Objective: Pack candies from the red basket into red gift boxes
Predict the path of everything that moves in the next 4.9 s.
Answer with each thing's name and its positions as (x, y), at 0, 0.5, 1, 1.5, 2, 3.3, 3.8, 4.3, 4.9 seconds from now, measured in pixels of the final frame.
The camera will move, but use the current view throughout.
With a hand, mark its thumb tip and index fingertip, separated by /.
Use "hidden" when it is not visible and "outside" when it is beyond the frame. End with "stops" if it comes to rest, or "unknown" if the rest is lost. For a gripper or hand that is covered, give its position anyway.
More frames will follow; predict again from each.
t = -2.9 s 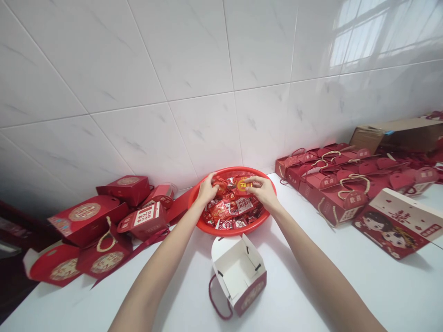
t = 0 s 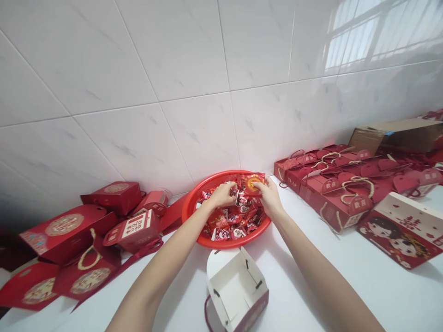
red gift box with dark red cord handles: (239, 290) (239, 290) (239, 290) (239, 290) (239, 290) (240, 308) (240, 304) (241, 303) (240, 299)
red snack packet with yellow emblem: (253, 184) (254, 183) (254, 184) (254, 182) (257, 197) (227, 287) (234, 303) (234, 303) hidden
small red and white wrapped candy: hidden hidden (245, 213) (234, 186) (214, 265) (230, 314) hidden hidden hidden
left hand: (236, 201)/(240, 194) (242, 223)/(255, 216) (251, 221)/(249, 221) (238, 180)/(235, 190) (231, 244)/(220, 260) (214, 311)/(219, 277) (212, 308)/(217, 268) (220, 299)/(220, 278) (225, 285)/(226, 279)
right hand: (253, 183)/(257, 178) (254, 182)/(257, 178) (254, 182)/(257, 178) (255, 180)/(258, 177) (256, 184)/(255, 177) (234, 275)/(223, 279) (236, 271)/(220, 272) (252, 294)/(246, 291) (249, 318)/(242, 304)

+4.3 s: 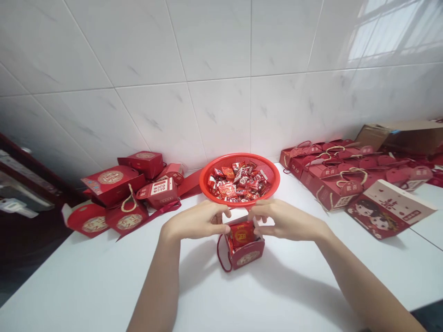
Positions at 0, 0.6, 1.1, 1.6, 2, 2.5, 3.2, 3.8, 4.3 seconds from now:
red gift box with dark red cord handles: (244, 243) (243, 243) (245, 248) (245, 248) (241, 241) (243, 241) (269, 236) (326, 234) (364, 213)
left hand: (233, 229)/(232, 221) (236, 225)/(236, 224) (233, 231)/(234, 220) (242, 241)/(243, 237) (234, 233)/(241, 223) (235, 224)/(237, 210) (293, 240)/(294, 197) (262, 230)/(266, 204) (219, 228)/(223, 214)
right hand: (255, 230)/(251, 228) (252, 243)/(247, 238) (255, 238)/(252, 222) (257, 229)/(250, 227) (261, 226)/(265, 229) (264, 216)/(261, 207) (267, 214)/(266, 208) (343, 200)/(351, 203) (381, 191)/(388, 194)

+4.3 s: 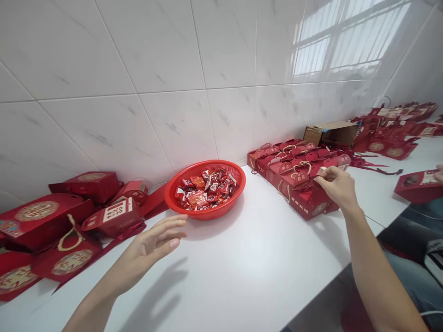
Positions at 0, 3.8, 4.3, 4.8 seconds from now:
red plastic basket of candies: (206, 189) (199, 174) stops
red gift box with gold rope handles: (42, 221) (42, 221) (44, 219) (102, 223)
right hand: (317, 178)/(321, 179) (227, 189)/(230, 191) (225, 205)/(228, 211) (220, 207)/(224, 211)

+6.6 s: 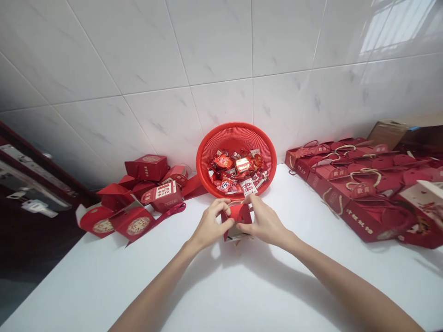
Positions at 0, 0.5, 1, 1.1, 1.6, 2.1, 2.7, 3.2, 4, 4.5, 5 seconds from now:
red gift box with gold rope handles: (235, 222) (234, 225) (237, 238) (237, 239) (238, 241) (243, 236) stops
white and red candy packet: (248, 187) (248, 187) (248, 187) (248, 187) (248, 187) (248, 187) (248, 187) (248, 187) (248, 187) (259, 213) (234, 173)
bunch of red wrapped candies: hidden hidden hidden hidden hidden hidden hidden (259, 174) (267, 178) (274, 201) (275, 200)
left hand: (231, 219)/(229, 219) (228, 213)/(234, 208) (233, 217)/(235, 213) (232, 227)/(235, 212) (221, 249)/(230, 209) (222, 219)/(231, 201) (220, 183)/(223, 181) (224, 188)/(221, 179) (252, 198)/(253, 192) (254, 221)/(257, 211) (229, 175)/(234, 170)
right hand: (240, 225)/(245, 209) (256, 212)/(248, 208) (238, 240)/(236, 210) (241, 256)/(237, 207) (253, 251)/(246, 207) (262, 184)/(261, 185) (260, 179)/(262, 180) (260, 168)/(262, 171) (266, 168)/(264, 171) (276, 191)/(280, 201) (276, 191)/(281, 201)

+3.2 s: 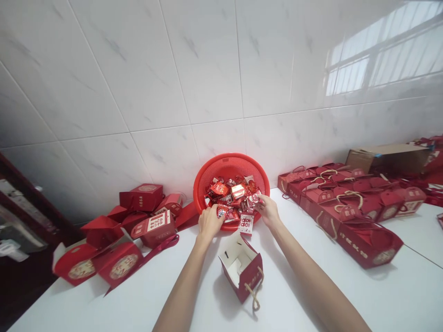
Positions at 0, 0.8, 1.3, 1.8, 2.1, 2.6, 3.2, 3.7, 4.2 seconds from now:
white and red candy packet: (246, 224) (246, 224) (256, 242) (229, 201) (223, 206) stops
bunch of red wrapped candies: (255, 200) (262, 204) (271, 228) (272, 227) (272, 228) (270, 228) (270, 225) (269, 224) (265, 227)
left hand: (221, 216)/(218, 206) (250, 225)/(250, 219) (253, 251)/(255, 240) (226, 202)/(231, 197) (215, 195)/(222, 194) (243, 199)/(248, 200) (252, 190)/(255, 190) (253, 183)/(255, 187) (262, 222)/(264, 217)
right hand: (255, 194)/(258, 197) (260, 194)/(259, 197) (272, 217)/(277, 227) (272, 216)/(278, 227) (272, 216)/(277, 227) (271, 216)/(275, 227) (270, 221)/(275, 225) (268, 218)/(269, 221) (264, 221)/(263, 223)

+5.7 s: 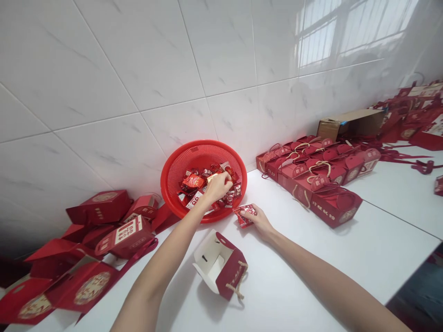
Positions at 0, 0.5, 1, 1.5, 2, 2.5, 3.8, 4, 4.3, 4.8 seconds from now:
red gift box with gold rope handles: (221, 265) (221, 265) (221, 265) (221, 265) (222, 266) (231, 265) (232, 257) (232, 256) (232, 254) (230, 247)
bunch of red wrapped candies: (246, 215) (245, 215) (246, 215) (246, 216) (246, 214) (211, 251) (227, 258) (229, 260) (228, 255) (223, 248)
small red wrapped candy: hidden (228, 188) (210, 193) (206, 236) (216, 285) hidden hidden hidden hidden hidden
left hand: (228, 181)/(231, 184) (228, 184)/(229, 186) (216, 193)/(212, 197) (212, 229)/(220, 234) (203, 249)/(201, 262) (209, 268)/(224, 249) (209, 271)/(221, 233) (209, 269)/(222, 239) (211, 268)/(221, 240) (216, 263)/(222, 231)
right hand: (240, 211)/(244, 210) (240, 211)/(245, 210) (240, 211)/(244, 210) (239, 212)/(244, 212) (241, 208)/(244, 208) (207, 267)/(212, 253) (232, 252)/(226, 263) (230, 264)/(233, 272) (232, 269)/(227, 267) (241, 237)/(227, 232)

